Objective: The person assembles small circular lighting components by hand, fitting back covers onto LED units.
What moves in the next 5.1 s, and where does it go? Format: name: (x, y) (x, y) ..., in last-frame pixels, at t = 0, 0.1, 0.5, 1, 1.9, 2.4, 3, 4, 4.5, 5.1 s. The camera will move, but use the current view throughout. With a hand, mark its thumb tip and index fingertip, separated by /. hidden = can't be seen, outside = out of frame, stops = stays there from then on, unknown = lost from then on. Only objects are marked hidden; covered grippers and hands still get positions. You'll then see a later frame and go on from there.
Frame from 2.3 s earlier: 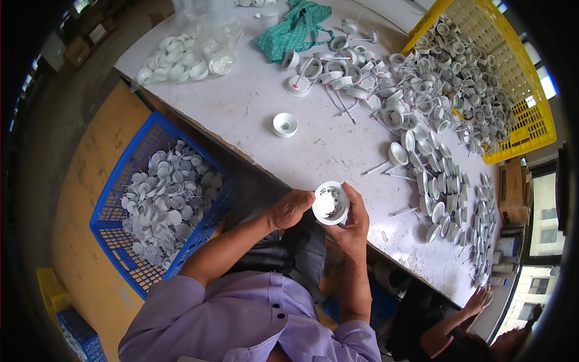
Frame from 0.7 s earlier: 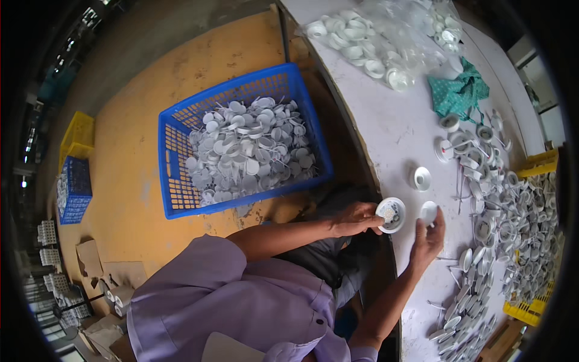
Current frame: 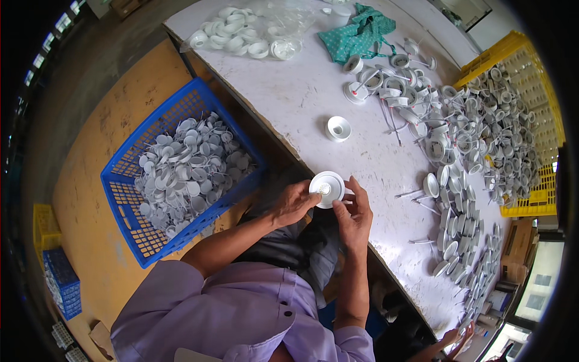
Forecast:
white round LED housing with wire: (327, 189) (329, 191) (328, 194) (334, 196) (432, 259) stops
white plastic cone cover: (327, 188) (329, 190) (330, 193) (338, 195) (437, 259) hidden hidden hidden hidden hidden
white round LED housing with wire: hidden hidden hidden hidden hidden (445, 168) (395, 199) (325, 189) (315, 182) (320, 176)
white plastic cone cover: (338, 129) (338, 129) (338, 129) (338, 129) (338, 129) (338, 129) (338, 129) (338, 129) (338, 127) (352, 134)
left hand: (320, 195)/(323, 191) (320, 196)/(322, 193) (320, 197)/(321, 192) (326, 199)/(327, 197) (352, 234)/(357, 230) (345, 223)/(349, 219) (375, 203)/(385, 172) (315, 197)/(323, 191) (304, 188)/(309, 182) (310, 185)/(313, 178)
right hand: (330, 202)/(346, 182) (336, 197)/(344, 185) (338, 194)/(340, 189) (336, 207)/(356, 188) (429, 259)/(429, 269) (440, 168)/(449, 166) (411, 199)/(408, 183) (341, 190)/(360, 156) (332, 140)/(352, 122) (348, 146)/(359, 131)

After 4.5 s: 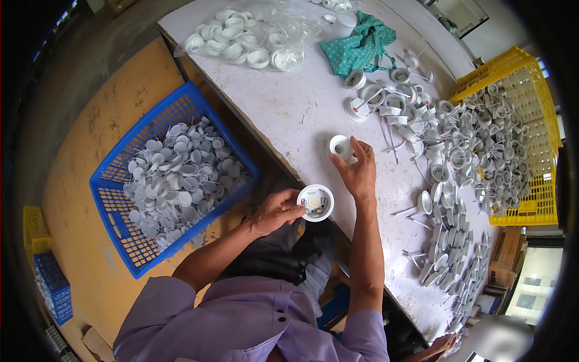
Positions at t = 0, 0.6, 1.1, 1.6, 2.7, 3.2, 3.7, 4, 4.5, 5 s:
white round LED housing with wire: (315, 203) (320, 197) (330, 208) (329, 213) (335, 218) (340, 220) (366, 227) (419, 240) (425, 240) (425, 243)
white plastic cone cover: (340, 148) (355, 157) (330, 208) (330, 214) (337, 219) (342, 222) (369, 228) (421, 241) (428, 240) hidden
left hand: (304, 209)/(308, 202) (310, 206)/(312, 198) (321, 213)/(322, 202) (319, 213)/(320, 204) (331, 213)/(325, 208) (333, 217)/(331, 212) (351, 227)/(350, 219) (370, 247)/(376, 230) (357, 247)/(363, 241) (339, 230)/(344, 224)
right hand: (332, 159)/(352, 140) (349, 167)/(360, 151) (322, 227)/(342, 191) (338, 214)/(341, 205) (344, 220)/(348, 212) (346, 221)/(352, 211) (353, 239)/(383, 219) (411, 240)/(422, 237) (427, 239)/(437, 240) (411, 150)/(417, 143)

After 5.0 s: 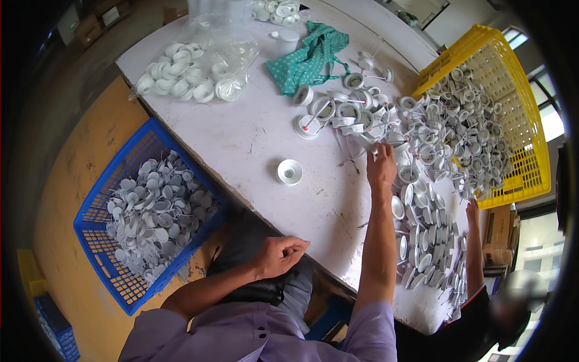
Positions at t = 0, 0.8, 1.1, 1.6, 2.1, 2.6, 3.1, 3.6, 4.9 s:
white round LED housing with wire: (378, 148) (325, 242) (313, 243) (285, 223) (268, 215) (275, 213) (285, 227) (291, 230) (379, 192)
white plastic cone cover: (289, 172) (289, 172) (289, 172) (289, 172) (290, 169) (278, 221) (283, 234) (291, 236) (384, 192)
left hand: (302, 251)/(307, 244) (326, 257)/(321, 243) (315, 272)/(312, 251) (272, 236)/(281, 233) (254, 226)/(263, 227) (263, 224)/(272, 224) (277, 234)/(278, 233) (282, 236)/(281, 232) (358, 209)/(361, 193)
right hand: (371, 154)/(377, 147) (313, 268)/(327, 263) (317, 271)/(334, 228) (285, 244)/(310, 215) (286, 179)/(304, 157) (278, 235)/(287, 203) (289, 237)/(298, 212) (302, 230)/(300, 218) (377, 201)/(385, 183)

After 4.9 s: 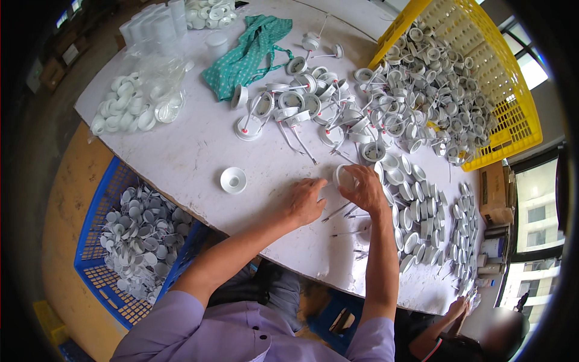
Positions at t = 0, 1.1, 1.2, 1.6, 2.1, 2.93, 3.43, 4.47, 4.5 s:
white round LED housing with wire: (373, 151) (357, 157) (331, 196) (292, 241) (264, 230) (243, 231) (223, 217) (236, 227) (237, 227)
white plastic cone cover: (233, 180) (233, 180) (233, 180) (233, 180) (233, 180) (233, 180) (241, 177) (235, 228) (236, 228)
left hand: (324, 201)/(324, 183) (324, 186)/(323, 147) (318, 197)/(327, 164) (275, 255)/(293, 231) (261, 232)/(269, 224) (244, 228)/(249, 217) (218, 225)/(228, 223) (235, 231)/(239, 230) (236, 232)/(240, 230)
right hand: (343, 189)/(349, 168) (367, 174)/(373, 169) (348, 200)/(352, 198) (303, 240)/(314, 223) (266, 242)/(276, 215) (253, 243)/(248, 219) (247, 193)/(257, 162) (248, 231)/(254, 204) (249, 229)/(253, 206)

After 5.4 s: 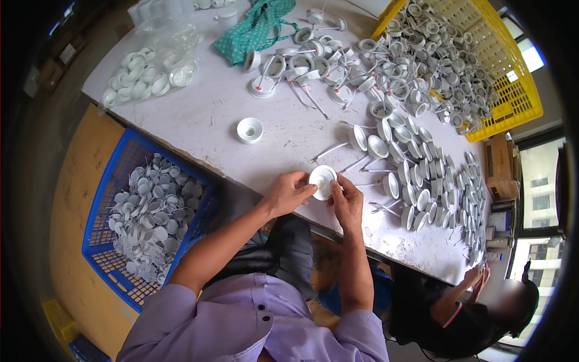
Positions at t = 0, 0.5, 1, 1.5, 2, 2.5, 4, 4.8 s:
white round LED housing with wire: (323, 183) (373, 176) (379, 170) stops
white plastic cone cover: (323, 183) (373, 176) (380, 170) stops
white round LED housing with wire: (380, 110) (380, 110) (380, 110) (377, 110) (362, 90) (289, 170) (238, 166) (257, 177)
white plastic cone cover: (250, 129) (250, 129) (250, 129) (250, 129) (250, 129) (250, 129) (261, 143) (257, 176)
left hand: (315, 187)/(313, 183) (351, 190)/(347, 175) (330, 178)/(332, 165) (305, 179)/(307, 171) (299, 181)/(300, 168) (286, 187)/(283, 144) (242, 179)/(246, 169) (250, 184)/(251, 177)
right hand: (329, 185)/(334, 175) (361, 188)/(376, 166) (385, 158)/(397, 146) (373, 118)/(386, 96) (356, 101)/(377, 79) (300, 193)/(310, 137) (265, 160)/(272, 131) (269, 172)/(270, 166)

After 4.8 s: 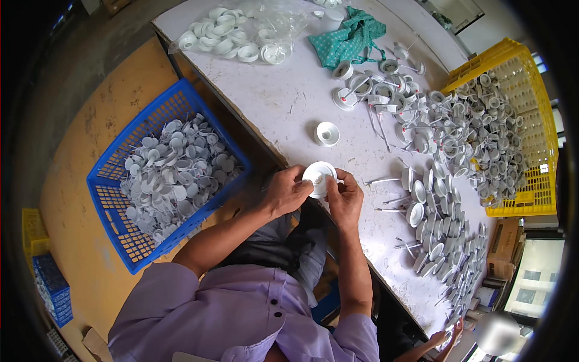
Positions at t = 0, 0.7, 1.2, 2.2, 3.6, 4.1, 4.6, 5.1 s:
white round LED housing with wire: (319, 179) (325, 181) (391, 231) (408, 238) stops
white plastic cone cover: (319, 179) (325, 181) (392, 231) (410, 239) hidden hidden hidden hidden
white round LED housing with wire: hidden hidden hidden hidden (385, 193) (350, 183) (335, 184) (316, 171)
left hand: (309, 183)/(309, 177) (315, 186)/(316, 182) (356, 231)/(363, 218) (370, 236)/(374, 231) (371, 209)/(383, 182) (343, 191)/(352, 178) (329, 188)/(336, 173) (311, 177)/(320, 164)
right hand: (328, 179)/(330, 174) (325, 195)/(344, 171) (377, 237)/(394, 228) (450, 203)/(461, 204) (360, 204)/(405, 182) (356, 193)/(368, 173) (341, 193)/(358, 173) (322, 180)/(335, 158)

